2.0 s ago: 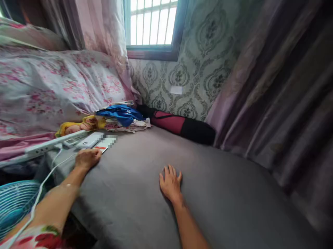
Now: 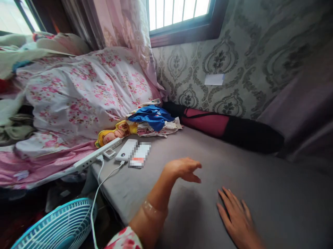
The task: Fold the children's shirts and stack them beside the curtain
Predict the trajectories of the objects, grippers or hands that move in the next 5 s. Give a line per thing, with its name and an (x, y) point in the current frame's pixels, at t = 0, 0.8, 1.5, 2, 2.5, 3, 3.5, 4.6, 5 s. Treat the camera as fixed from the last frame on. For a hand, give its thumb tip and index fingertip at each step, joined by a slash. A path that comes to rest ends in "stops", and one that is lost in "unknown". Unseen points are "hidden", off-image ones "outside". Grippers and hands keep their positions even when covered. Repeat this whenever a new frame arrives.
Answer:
blue Pepsi children's T-shirt: (152, 116) (154, 116) (156, 116) (196, 126) (234, 182) (261, 208) (238, 219) (264, 214) (264, 214)
left hand: (202, 184)/(202, 171) (140, 113)/(136, 109) (152, 98)/(153, 98) (209, 102)/(210, 98) (281, 152)/(279, 150) (275, 168)/(271, 163) (274, 195)/(272, 196) (233, 208)/(240, 206) (224, 198)/(226, 197)
right hand: (218, 207)/(217, 192) (218, 206)/(217, 192) (218, 205)/(217, 192) (225, 203)/(221, 190) (297, 184)/(274, 162) outside (288, 202)/(274, 190) outside outside

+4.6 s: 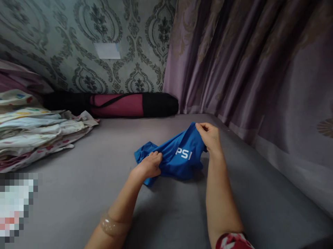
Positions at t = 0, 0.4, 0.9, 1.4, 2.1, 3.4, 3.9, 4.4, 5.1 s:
blue Pepsi children's T-shirt: (177, 156) (174, 158) (168, 155) (160, 168) (161, 170) (129, 137) (135, 132) (142, 147) (145, 137)
left hand: (158, 170)/(163, 163) (146, 171)/(149, 168) (111, 152)/(114, 156) (121, 154)/(126, 153) (139, 147)/(140, 150) (84, 69)/(93, 72) (82, 69)/(88, 76) (85, 84)/(90, 87) (113, 76)/(112, 82)
right hand: (196, 123)/(195, 127) (198, 121)/(197, 124) (197, 127)/(196, 128) (176, 140)/(178, 144) (181, 140)/(182, 143) (171, 79)/(172, 79) (182, 83)/(182, 85) (191, 100)/(182, 98) (180, 82)/(180, 87)

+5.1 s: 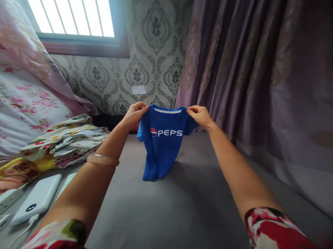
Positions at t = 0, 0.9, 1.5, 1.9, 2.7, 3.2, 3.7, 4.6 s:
blue Pepsi children's T-shirt: (163, 141) (159, 158) (163, 203) (163, 195) (162, 179) (161, 177) (162, 178) (162, 175)
left hand: (151, 107)/(149, 109) (120, 105)/(124, 94) (148, 150)/(147, 152) (150, 148)/(149, 149) (152, 142)/(150, 144) (150, 142)/(147, 145) (138, 146)/(135, 150) (148, 147)/(145, 146)
right hand: (185, 109)/(186, 112) (220, 103)/(216, 92) (176, 149)/(177, 151) (174, 149)/(175, 150) (172, 143)/(173, 143) (174, 139)/(175, 144) (182, 147)/(183, 148) (175, 151)/(177, 151)

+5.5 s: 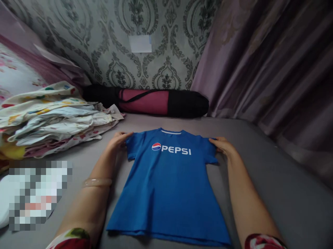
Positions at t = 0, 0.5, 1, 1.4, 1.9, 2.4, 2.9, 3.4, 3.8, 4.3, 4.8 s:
blue Pepsi children's T-shirt: (170, 177) (169, 176) (171, 177) (170, 178) (168, 176) (169, 177) (167, 172) (169, 181) (170, 186) (169, 183) (168, 182)
left hand: (135, 134)/(130, 135) (130, 133)/(130, 134) (130, 135)/(128, 135) (131, 134)/(127, 135) (146, 136)/(146, 131) (143, 137)/(142, 132) (138, 135)/(136, 130) (124, 180)/(121, 178) (117, 240)/(123, 196) (114, 218)/(119, 195) (99, 226)/(122, 207)
right hand: (208, 140)/(208, 141) (212, 142)/(210, 142) (214, 141)/(213, 142) (215, 141)/(215, 142) (194, 137)/(194, 134) (196, 138)/(197, 135) (202, 141)/(202, 136) (222, 214)/(214, 202) (222, 241)/(212, 217) (226, 231)/(215, 209) (234, 232)/(209, 211)

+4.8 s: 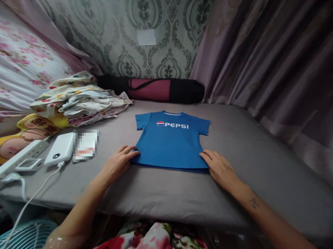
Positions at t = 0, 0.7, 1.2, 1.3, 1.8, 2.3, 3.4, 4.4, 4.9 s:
left hand: (127, 161)/(140, 154) (138, 155)/(138, 155) (163, 136)/(160, 129) (156, 136)/(154, 128) (152, 135)/(151, 128) (161, 155)/(160, 144) (175, 156)/(172, 144) (171, 152)/(170, 142) (161, 147)/(156, 137)
right hand: (213, 165)/(198, 157) (210, 167)/(207, 171) (176, 140)/(178, 132) (184, 138)/(187, 131) (189, 137)/(192, 130) (193, 156)/(192, 145) (177, 135)/(179, 128) (179, 116)/(184, 113) unknown

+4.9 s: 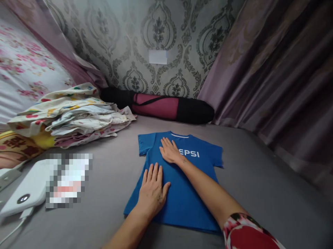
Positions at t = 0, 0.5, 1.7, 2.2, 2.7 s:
left hand: (168, 182)/(162, 167) (168, 183)/(163, 168) (175, 190)/(162, 168) (172, 186)/(166, 170) (174, 197)/(170, 174)

